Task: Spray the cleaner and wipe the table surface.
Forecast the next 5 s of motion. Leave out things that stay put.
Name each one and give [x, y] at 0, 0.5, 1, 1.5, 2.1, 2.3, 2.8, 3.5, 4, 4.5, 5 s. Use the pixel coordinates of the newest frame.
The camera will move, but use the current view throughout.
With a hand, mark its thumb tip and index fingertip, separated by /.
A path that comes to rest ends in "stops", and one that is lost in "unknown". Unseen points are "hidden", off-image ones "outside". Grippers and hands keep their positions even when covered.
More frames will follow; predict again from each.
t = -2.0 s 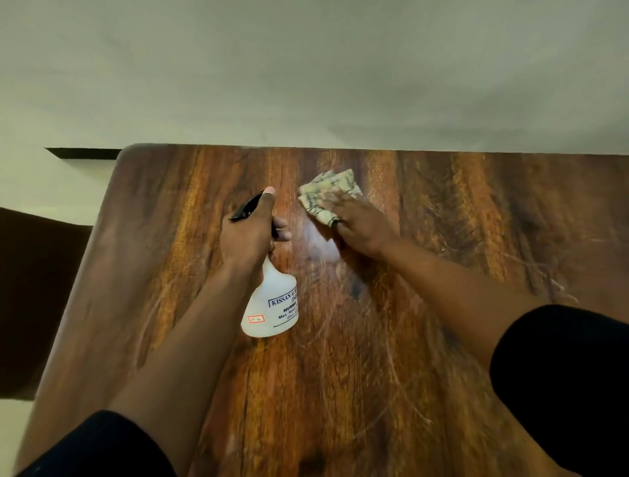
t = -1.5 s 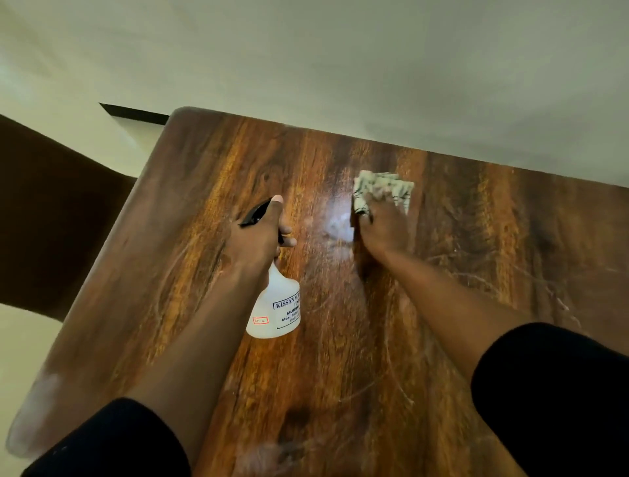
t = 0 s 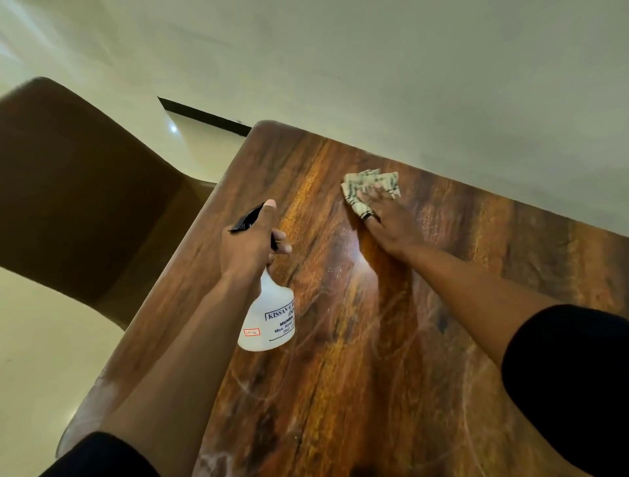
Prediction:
white spray bottle with black trigger: [267, 300] [264, 274] [295, 262] [288, 266] [276, 266] [255, 262] [230, 262] [236, 273] [233, 287] [219, 311] [200, 360]
folded checked cloth: [371, 192] [299, 177] [470, 185] [346, 151] [382, 150] [325, 133] [253, 129] [254, 149] [332, 144] [251, 156] [235, 183]
left hand: [265, 201]/[279, 233] [260, 176]/[277, 211] [300, 173]/[308, 202] [295, 176]/[305, 206] [272, 175]/[289, 208] [249, 170]/[267, 201] [222, 168]/[239, 200] [224, 179]/[241, 209] [214, 188]/[233, 217] [194, 212]/[219, 241] [162, 257]/[195, 283]
right hand: [369, 215]/[363, 190] [295, 202]/[287, 179] [449, 201]/[459, 181] [332, 167]/[333, 145] [366, 160]/[373, 140] [308, 143]/[313, 123] [252, 149]/[238, 128] [258, 170]/[241, 151] [313, 154]/[324, 138] [253, 176]/[240, 156] [229, 206]/[217, 185]

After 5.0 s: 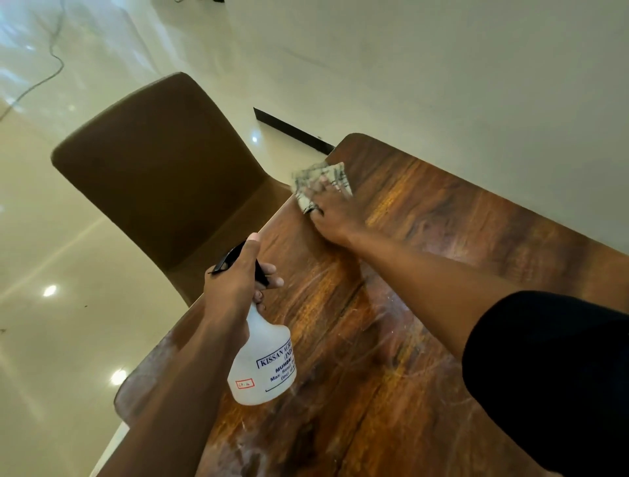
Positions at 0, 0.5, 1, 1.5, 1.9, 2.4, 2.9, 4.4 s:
white spray bottle with black trigger: [261, 345] [239, 411] [207, 438] outside outside outside outside outside
folded checked cloth: [321, 185] [312, 215] [268, 243] [285, 252] [173, 346] [232, 292] [144, 420] [146, 356]
left hand: [251, 236]/[272, 269] [222, 283]/[249, 316] [188, 310]/[220, 341] [161, 362]/[190, 383] [119, 402]/[160, 429] [78, 440]/[118, 466] outside outside
right hand: [312, 206]/[304, 184] [313, 235]/[305, 218] [258, 270]/[252, 240] [281, 278]/[274, 248] [179, 390]/[153, 357] [227, 324]/[219, 290] [162, 462]/[127, 428] [156, 385]/[126, 362]

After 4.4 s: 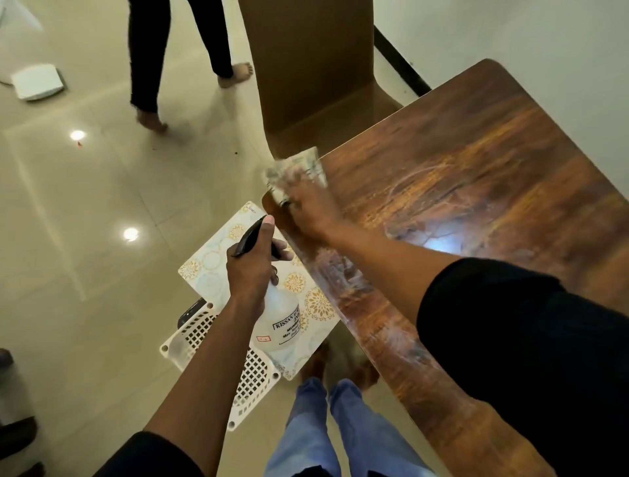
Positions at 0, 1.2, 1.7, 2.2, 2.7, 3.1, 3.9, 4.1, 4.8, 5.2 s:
white spray bottle with black trigger: [276, 309] [302, 269] [281, 332] [285, 355] [287, 370] [295, 378] [298, 374] [303, 373] [299, 385] [319, 401]
folded checked cloth: [296, 175] [315, 179] [371, 189] [317, 242] [329, 262] [374, 313] [330, 258] [394, 287] [352, 310] [465, 367]
left hand: [270, 220]/[283, 243] [300, 182]/[312, 206] [281, 245]/[295, 256] [285, 263]/[298, 291] [292, 278]/[303, 304] [315, 288]/[322, 318] [316, 301]/[328, 298] [326, 302]/[338, 309] [324, 318]/[340, 322] [361, 338]/[371, 355]
right hand: [298, 198]/[279, 174] [318, 212]/[303, 183] [358, 211]/[359, 183] [331, 272]/[305, 246] [327, 293]/[315, 259] [379, 352]/[362, 315] [329, 293]/[317, 260] [386, 321]/[385, 283] [347, 346]/[339, 311] [450, 402]/[452, 361]

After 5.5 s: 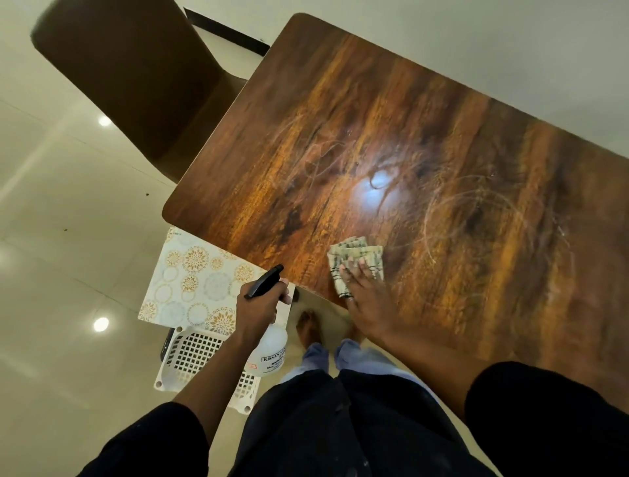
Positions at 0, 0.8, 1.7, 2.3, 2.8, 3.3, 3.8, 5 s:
white spray bottle with black trigger: [268, 341] [295, 359] [283, 377] [264, 340] [309, 350] [361, 380] [420, 402] [496, 415]
folded checked cloth: [355, 265] [383, 289] [322, 284] [297, 266] [438, 325] [442, 328] [525, 374] outside
left hand: [282, 280]/[290, 284] [303, 301]/[309, 308] [290, 309]/[294, 300] [276, 284]/[281, 282] [340, 300]/[343, 309] [391, 326]/[399, 338] [462, 360]/[459, 367] [543, 387]/[544, 394]
right hand: [347, 295]/[343, 263] [387, 319]/[375, 290] [324, 315]/[310, 288] [298, 296]/[282, 276] [428, 361]/[430, 325] [422, 357]/[428, 320] [513, 405]/[513, 368] [614, 439]/outside

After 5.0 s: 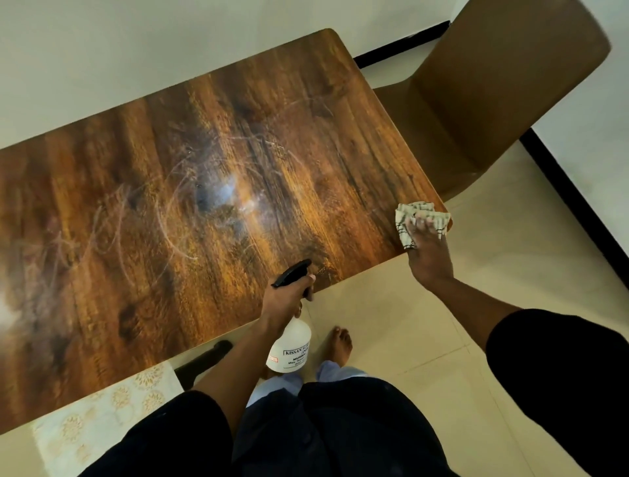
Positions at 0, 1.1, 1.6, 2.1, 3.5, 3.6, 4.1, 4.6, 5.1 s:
white spray bottle with black trigger: [290, 335] [243, 290] [221, 281] [230, 274] [281, 219] [282, 214] [284, 194] [284, 195] [271, 204]
folded checked cloth: [422, 222] [365, 200] [298, 209] [312, 192] [322, 135] [336, 111] [296, 134] [332, 75] [260, 138]
left hand: [310, 278]/[313, 283] [262, 235]/[265, 230] [241, 229]/[243, 236] [247, 222]/[249, 226] [279, 172]/[284, 178] [280, 166]/[285, 170] [280, 149]/[284, 152] [279, 149]/[282, 153] [261, 159]/[265, 163]
right hand: [414, 248]/[412, 219] [348, 216]/[356, 191] [302, 237]/[288, 210] [305, 215]/[304, 188] [329, 160]/[313, 136] [337, 135]/[326, 111] [302, 159]/[285, 141] [329, 95]/[323, 73] [277, 157]/[250, 145]

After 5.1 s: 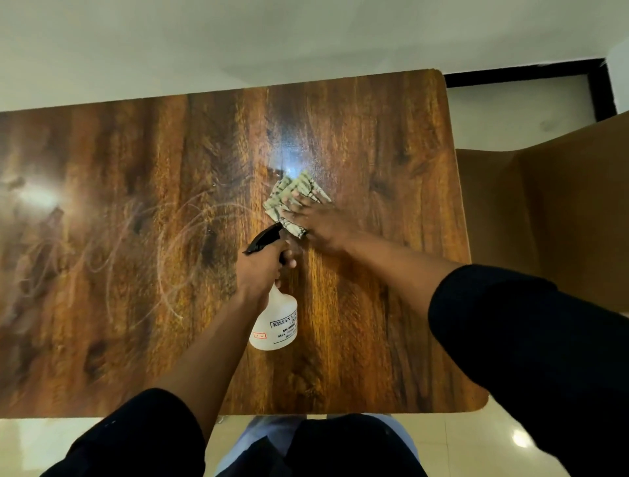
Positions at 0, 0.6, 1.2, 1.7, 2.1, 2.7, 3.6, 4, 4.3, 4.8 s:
white spray bottle with black trigger: [275, 311] [247, 322] [209, 341] [196, 353] [187, 363] [173, 384] [187, 369] [180, 368] [167, 360] [113, 359]
folded checked cloth: [297, 202] [362, 163] [309, 198] [274, 243] [333, 261] [236, 302] [253, 231] [240, 234] [312, 190] [151, 234]
left hand: [285, 245]/[287, 251] [254, 260]/[257, 259] [224, 274]/[228, 281] [218, 288]/[222, 299] [213, 297]/[210, 302] [185, 311]/[186, 294] [188, 300]/[181, 289] [177, 299]/[170, 297] [165, 293]/[159, 288] [115, 293]/[112, 291]
right hand: [309, 230]/[282, 207] [347, 184]/[351, 154] [307, 226]/[301, 192] [272, 271]/[262, 237] [328, 288]/[326, 253] [236, 333]/[224, 299] [242, 260]/[237, 226] [243, 263]/[227, 232] [298, 214]/[303, 181] [152, 259]/[138, 231]

